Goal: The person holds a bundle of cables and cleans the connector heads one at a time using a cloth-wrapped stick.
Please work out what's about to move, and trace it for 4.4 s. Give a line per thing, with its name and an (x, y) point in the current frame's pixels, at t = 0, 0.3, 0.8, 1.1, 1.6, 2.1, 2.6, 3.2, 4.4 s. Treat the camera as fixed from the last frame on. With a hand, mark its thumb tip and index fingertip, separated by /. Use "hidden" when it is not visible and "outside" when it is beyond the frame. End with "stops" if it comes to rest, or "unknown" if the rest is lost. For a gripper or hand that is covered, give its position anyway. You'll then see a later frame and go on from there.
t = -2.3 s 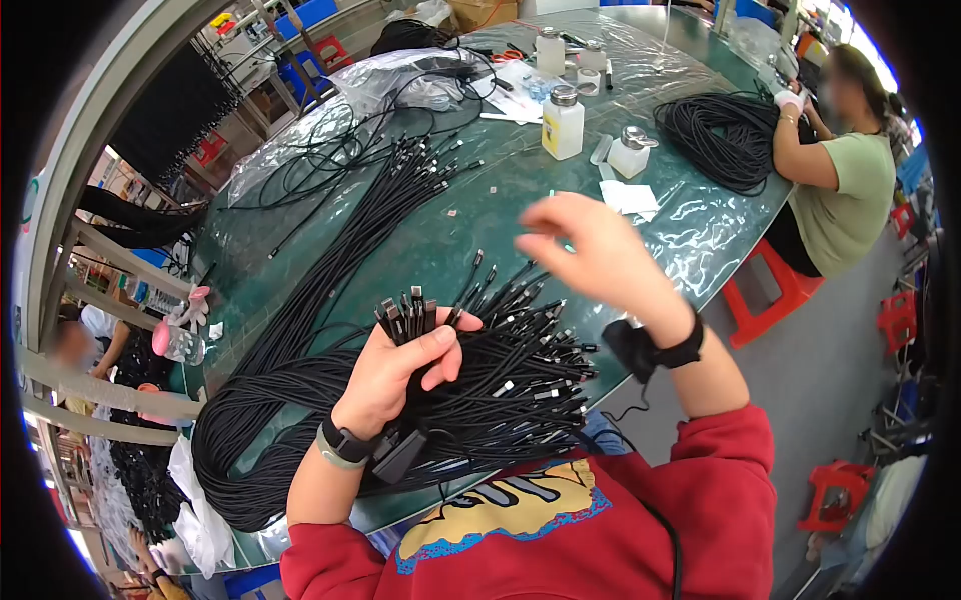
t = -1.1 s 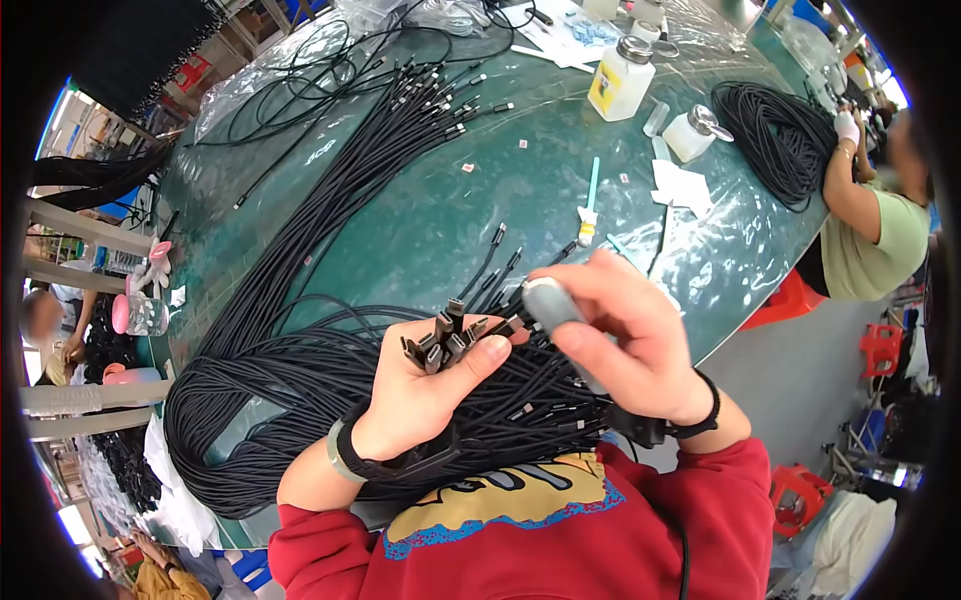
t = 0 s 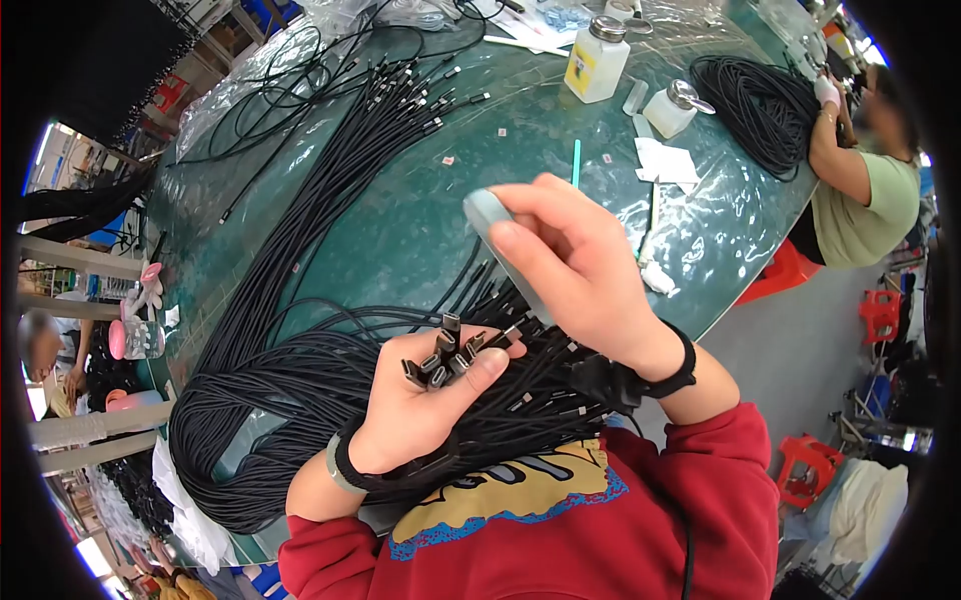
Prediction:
bundle of black cables: (447, 360) (481, 383) (395, 333) (442, 361) (447, 364) (424, 338) (419, 333) hidden (411, 334)
flat grey file: (508, 255) (488, 273) (505, 309) (458, 288) (471, 243) (678, 212) (691, 227) stops
green stick with small yellowish cloth wrap: (577, 169) (577, 169) (577, 169) (577, 169) (577, 169) (577, 169) (577, 169) (577, 169) (564, 203)
left hand: (505, 358)/(512, 336) (519, 370)/(521, 358) (447, 315)/(468, 338) (487, 343)/(498, 354) (488, 348)/(499, 363) (477, 325)/(503, 336) (475, 323)/(498, 327) unknown
right hand: (504, 242)/(484, 206) (484, 252)/(467, 221) (519, 296)/(497, 260) (471, 272)/(448, 243) (473, 244)/(459, 214) (674, 199)/(676, 188) (667, 184)/(675, 180) (687, 188)/(690, 187) (564, 208)/(584, 207)

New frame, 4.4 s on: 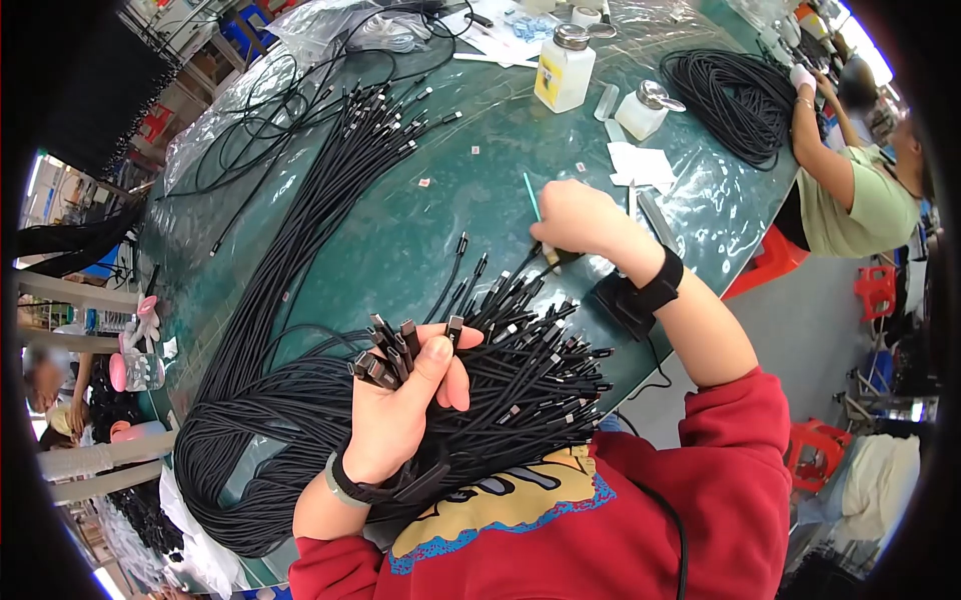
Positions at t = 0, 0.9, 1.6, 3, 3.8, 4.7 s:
green stick with small yellowish cloth wrap: (539, 216) (535, 245) (537, 263) (556, 183) (536, 231) (541, 227)
left hand: (444, 336)/(469, 334) (448, 345)/(472, 336) (441, 344)/(469, 337) (445, 343)/(462, 349) (443, 342)/(457, 340) (448, 344)/(463, 355)
right hand: (539, 221)/(559, 218) (497, 295)/(489, 284) (496, 301)/(494, 289) (540, 204)/(529, 202) (490, 291)/(491, 281) (495, 278)/(496, 267)

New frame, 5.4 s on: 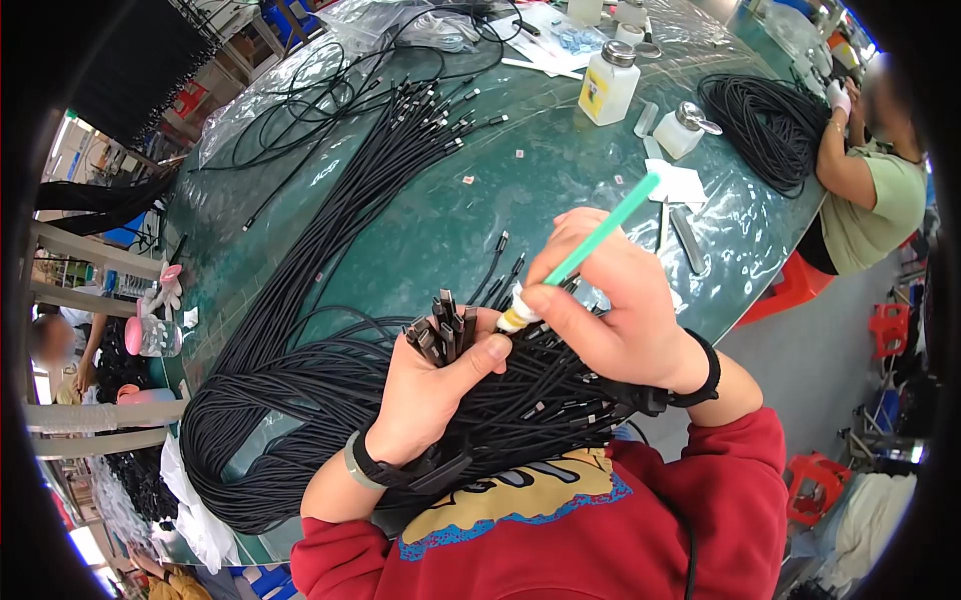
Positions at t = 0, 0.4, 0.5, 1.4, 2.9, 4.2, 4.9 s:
bundle of black cables: (444, 334) (435, 332) (436, 333) (434, 322) (466, 338) (464, 371) (462, 353)
green stick with small yellowish cloth wrap: (583, 252) (598, 228) (590, 248) (588, 266) (573, 190) stops
green stick with bulky white cloth wrap: hidden hidden hidden hidden (645, 272) (590, 298) (673, 236)
left hand: (500, 335)/(508, 327) (492, 330)/(506, 337) (489, 324)/(507, 339) (483, 317)/(500, 343) (520, 346)/(529, 351) (515, 375)/(529, 362) (516, 349)/(530, 346)
right hand: (543, 286)/(543, 279) (549, 270)/(553, 262) (542, 281)/(548, 273) (550, 286)/(552, 283) (666, 298)/(669, 284) (538, 354)/(513, 352) (623, 267)/(610, 259)

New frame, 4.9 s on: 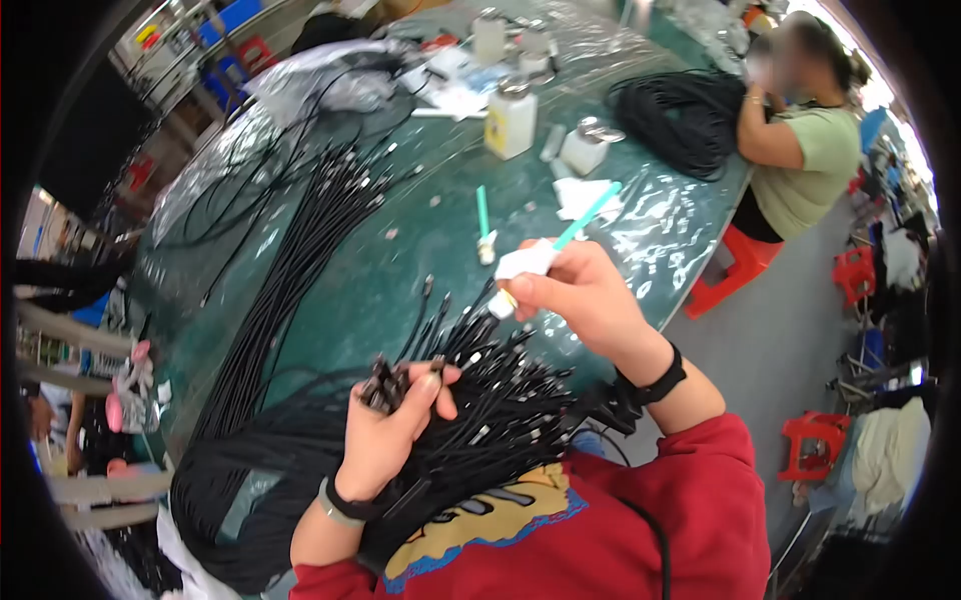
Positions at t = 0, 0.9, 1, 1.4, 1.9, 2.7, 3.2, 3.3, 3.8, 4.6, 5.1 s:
bundle of black cables: (389, 388) (382, 386) (384, 385) (383, 386) (374, 386) (370, 387) (373, 386) (378, 392) (385, 392) (415, 384) (400, 363)
green stick with bulky white cloth wrap: (553, 250) (483, 295) (491, 300) (501, 295) (524, 299) (504, 317) (506, 313) (517, 296) (506, 327) (537, 283) (525, 284)
left hand: (435, 378)/(449, 373) (429, 377)/(445, 365) (426, 377)/(444, 368) (430, 378)/(447, 369) (437, 386)/(429, 369) (432, 388)/(422, 374) (438, 391)/(431, 376) (439, 391)/(430, 377) (441, 393)/(433, 374) (461, 388)/(448, 358) (424, 373)/(435, 362)
right hand: (508, 288)/(499, 284) (453, 347)/(448, 323) (456, 348)/(450, 327) (462, 340)/(457, 314) (471, 348)/(471, 322) (466, 359)/(464, 337) (463, 358)/(460, 335) (467, 345)/(466, 320) (463, 361)/(460, 340) (489, 315)/(488, 295) (485, 325)/(483, 300)

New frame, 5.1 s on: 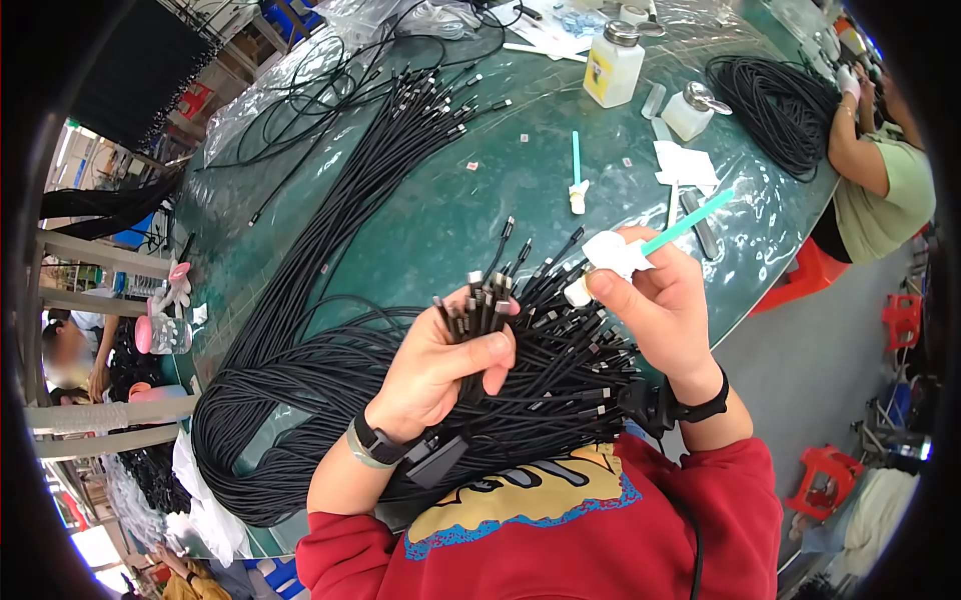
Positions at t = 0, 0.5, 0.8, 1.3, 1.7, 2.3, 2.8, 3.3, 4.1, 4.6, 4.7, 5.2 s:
bundle of black cables: (478, 313) (475, 307) (487, 318) (482, 313) (482, 314) (477, 313) (473, 316) (478, 314) (459, 339) stops
green stick with bulky white cloth wrap: (646, 247) (616, 258) (624, 267) (591, 293) (599, 271) (619, 254) (611, 280) (625, 265) (619, 290) (605, 290) (614, 301) (613, 301)
left hand: (506, 331)/(517, 318) (499, 317)/(514, 313) (519, 337)/(523, 325) (510, 329)/(524, 317) (510, 330)/(524, 322) (506, 327)/(520, 318) (505, 330)/(519, 315) (509, 336)/(525, 329) (522, 350)/(516, 330) stops
right hand: (591, 286)/(593, 256) (567, 296)/(566, 272) (576, 302)/(574, 281) (542, 316)/(543, 294) (540, 308)/(545, 287) (558, 289)/(565, 265) (550, 313)/(553, 289) (565, 293)/(570, 269) (549, 322)/(555, 302) (549, 318)/(554, 296) (556, 327)/(560, 307) (561, 315)/(566, 293)

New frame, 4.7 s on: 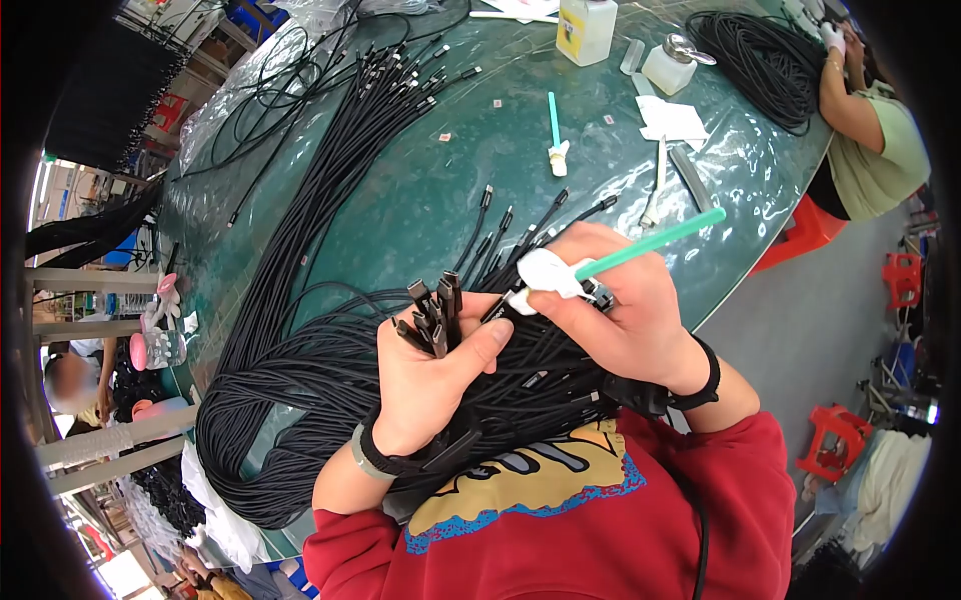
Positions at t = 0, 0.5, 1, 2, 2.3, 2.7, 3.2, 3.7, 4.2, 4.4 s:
bundle of black cables: (434, 319) (435, 324) (441, 310) (466, 354) (464, 312) (454, 319) stops
green stick with bulky white cloth wrap: (601, 264) (599, 265) (610, 287) (623, 255) (644, 237) (646, 239) (576, 275) (584, 236) (599, 239) (606, 240)
left hand: (504, 325)/(497, 303) (504, 327)/(500, 305) (495, 317)/(495, 300) (514, 345)/(508, 316) (511, 301)/(526, 280) (497, 314)/(518, 289) (502, 326)/(518, 294) stops
right hand: (538, 298)/(540, 275) (542, 284)/(544, 260) (532, 296)/(540, 276) (554, 297)/(553, 269) (574, 272)/(578, 245) (578, 275)/(579, 251) (525, 297)/(526, 274) (533, 279)/(533, 250) unknown

